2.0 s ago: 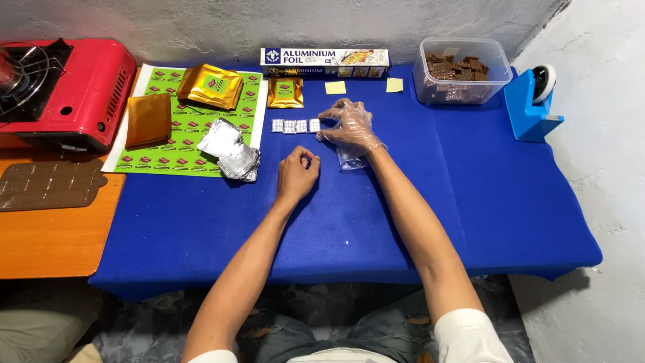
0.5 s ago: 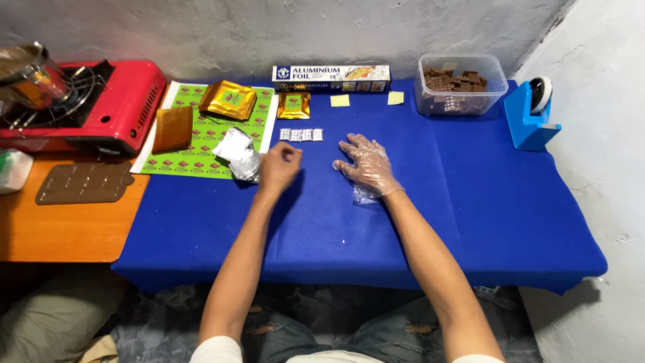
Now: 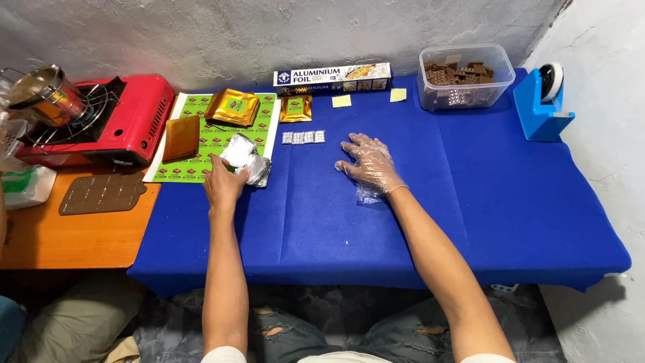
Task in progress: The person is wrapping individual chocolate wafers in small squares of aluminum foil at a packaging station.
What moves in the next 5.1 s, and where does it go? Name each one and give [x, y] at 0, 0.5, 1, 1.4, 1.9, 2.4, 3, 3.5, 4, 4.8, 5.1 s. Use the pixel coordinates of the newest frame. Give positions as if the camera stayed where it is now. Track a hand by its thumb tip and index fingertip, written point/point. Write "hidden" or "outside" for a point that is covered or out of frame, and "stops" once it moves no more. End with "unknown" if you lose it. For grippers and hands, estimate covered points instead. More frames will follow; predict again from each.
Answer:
small aluminum foil square: [256, 169] [253, 171] [294, 164] [327, 153] [332, 164] stops
left hand: [245, 171]/[227, 166] [235, 172]/[229, 173] [285, 158]/[281, 155] [322, 162]/[312, 150] [329, 172]/[330, 164] [328, 179]/[327, 153] [322, 169]/[321, 148] [323, 162]/[326, 148] [323, 162]/[326, 149] [325, 164]/[326, 151] [328, 165]/[326, 149]
right hand: [337, 164]/[341, 144] [338, 165]/[342, 145] [334, 158]/[341, 145] [334, 156]/[338, 154] [338, 152]/[341, 156] [337, 154]/[336, 160] [326, 180]/[332, 188] [402, 75]/[400, 73] [468, 73]/[463, 72] [456, 83]/[471, 78] [453, 67]/[461, 64]

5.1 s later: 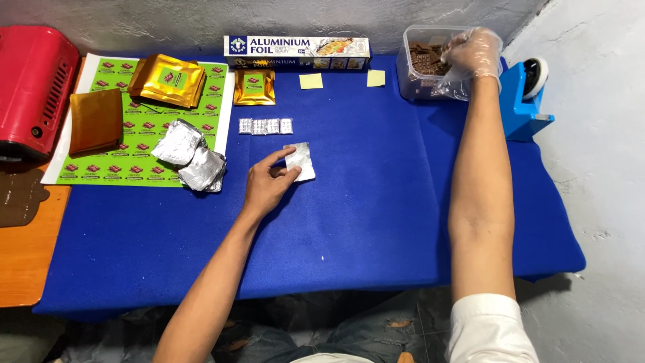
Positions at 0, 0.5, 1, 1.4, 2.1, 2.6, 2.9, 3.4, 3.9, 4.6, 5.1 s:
brown chocolate wafer: hidden [358, 114] [304, 162] [304, 163] stops
left hand: [299, 169]/[296, 149] [300, 173]/[293, 147] [306, 174]/[295, 144] [300, 174]/[286, 140] [298, 171]/[286, 143] [297, 171]/[286, 143] [297, 171]/[286, 143] [296, 171]/[287, 143] [295, 170]/[288, 143] [297, 167]/[296, 164] [297, 166]/[295, 164]
right hand: [435, 52]/[444, 50] [352, 102]/[353, 87] [300, 169]/[304, 156] [306, 166]/[314, 145] [302, 171]/[304, 162] [309, 164]/[309, 163] [307, 165]/[308, 163] [302, 168]/[306, 166] [300, 168]/[304, 166] [306, 161]/[308, 165] [301, 167]/[307, 167]

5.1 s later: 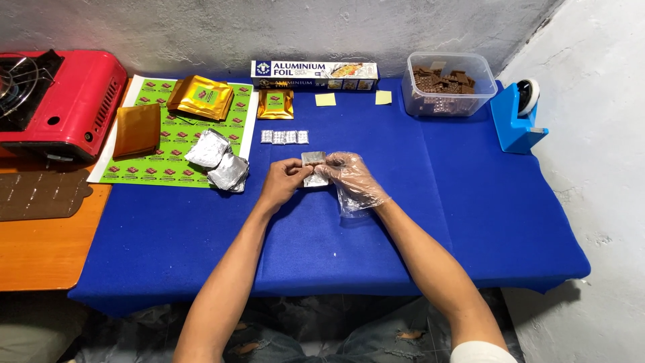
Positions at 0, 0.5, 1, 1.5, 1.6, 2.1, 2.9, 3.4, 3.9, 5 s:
small aluminum foil square: [314, 169] [314, 169] [315, 169] [315, 169] [315, 169] [315, 168] [314, 172] [311, 180] [311, 191] [308, 174]
left hand: [312, 167]/[310, 167] [314, 167]/[312, 166] [313, 167]/[311, 163] [313, 167]/[311, 164] [313, 167]/[311, 164] [313, 167]/[312, 164] [312, 169]/[312, 160] [312, 176]/[312, 159] [310, 187]/[315, 179] [307, 175]/[297, 153]
right hand: [316, 168]/[320, 168] [315, 168]/[321, 170] [315, 168]/[321, 169] [316, 167]/[321, 169] [316, 168]/[322, 170] [316, 166]/[320, 167] [318, 171]/[316, 158] [315, 181]/[312, 169] [318, 181]/[317, 183] [320, 174]/[317, 177]

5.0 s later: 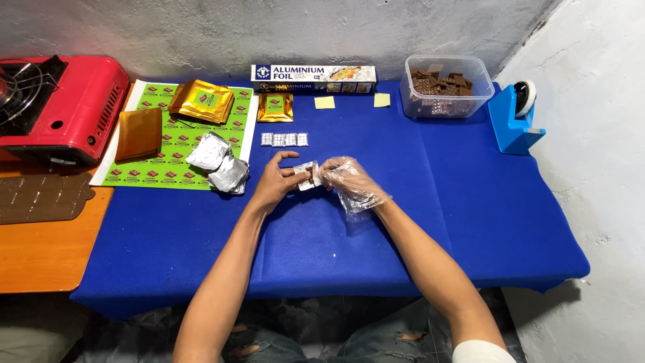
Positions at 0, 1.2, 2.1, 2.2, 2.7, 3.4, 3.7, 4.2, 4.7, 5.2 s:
left hand: [307, 177]/[297, 155] [317, 185]/[297, 151] [319, 185]/[305, 162] [319, 185]/[305, 162] [323, 179]/[311, 160] [326, 184]/[318, 168] [326, 184]/[320, 172] [324, 177]/[321, 171] stops
right hand: [319, 175]/[317, 179] [316, 171]/[318, 173] [315, 171]/[318, 171] [315, 171]/[318, 171] [316, 173]/[319, 173] [320, 170]/[321, 168] [317, 169]/[319, 166] [320, 170]/[320, 167] [320, 167]/[321, 165] [327, 154]/[327, 153]

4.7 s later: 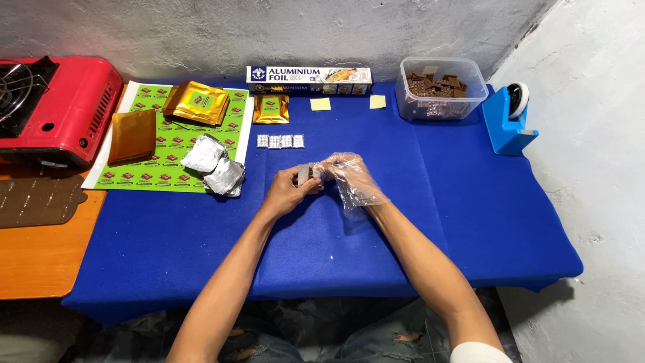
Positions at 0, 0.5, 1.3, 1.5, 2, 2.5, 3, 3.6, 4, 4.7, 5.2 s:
small aluminum foil square: [308, 173] [310, 175] [306, 174] [309, 174] [309, 174] [307, 172] [307, 174] [311, 177] [310, 174] [308, 165] [311, 160]
left hand: [323, 181]/[320, 175] [323, 181]/[320, 175] [320, 179]/[315, 179] [320, 182]/[316, 180] [324, 181]/[320, 181] [318, 178]/[315, 176] [320, 180]/[318, 177] [321, 185]/[319, 181] [320, 185]/[318, 177] [308, 173]/[303, 165] [312, 173]/[305, 160]
right hand: [317, 169]/[317, 167] [323, 156]/[323, 155] [316, 172]/[316, 165] [316, 170]/[316, 166] [317, 168]/[315, 165] [324, 162]/[323, 159] [316, 168]/[314, 170] [324, 160]/[326, 157] [313, 175]/[314, 171] [313, 172]/[314, 171] [318, 168]/[320, 164]

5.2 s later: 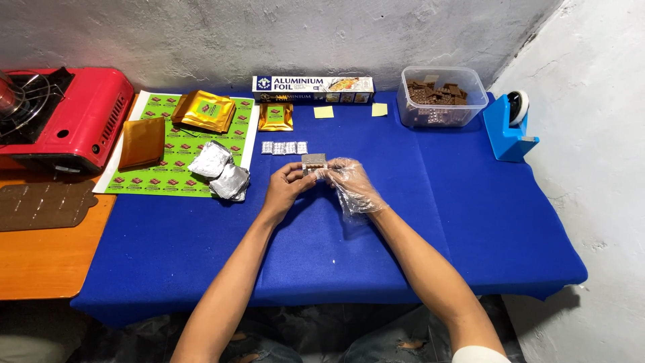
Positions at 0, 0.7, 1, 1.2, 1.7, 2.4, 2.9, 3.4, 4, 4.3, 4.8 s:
small aluminum foil square: [314, 164] [315, 170] [310, 172] [308, 173] [304, 177] [313, 197] [314, 182] [315, 180] [314, 180] [312, 182] [311, 176]
left hand: [316, 177]/[309, 165] [317, 179]/[308, 169] [311, 179]/[304, 164] [311, 180]/[302, 162] [306, 183]/[294, 159] [312, 202]/[308, 171] [306, 182]/[292, 158] [309, 182]/[294, 161] [309, 182]/[295, 163] [312, 181]/[295, 162] [311, 174]/[289, 163]
right hand: [321, 172]/[323, 168] [320, 171]/[321, 167] [316, 176]/[316, 170] [314, 178]/[314, 175] [309, 189]/[306, 182] [314, 192]/[315, 196] [319, 179]/[318, 183] [313, 181]/[315, 185] [310, 188]/[314, 183] [300, 188]/[305, 183] [304, 186]/[310, 175]

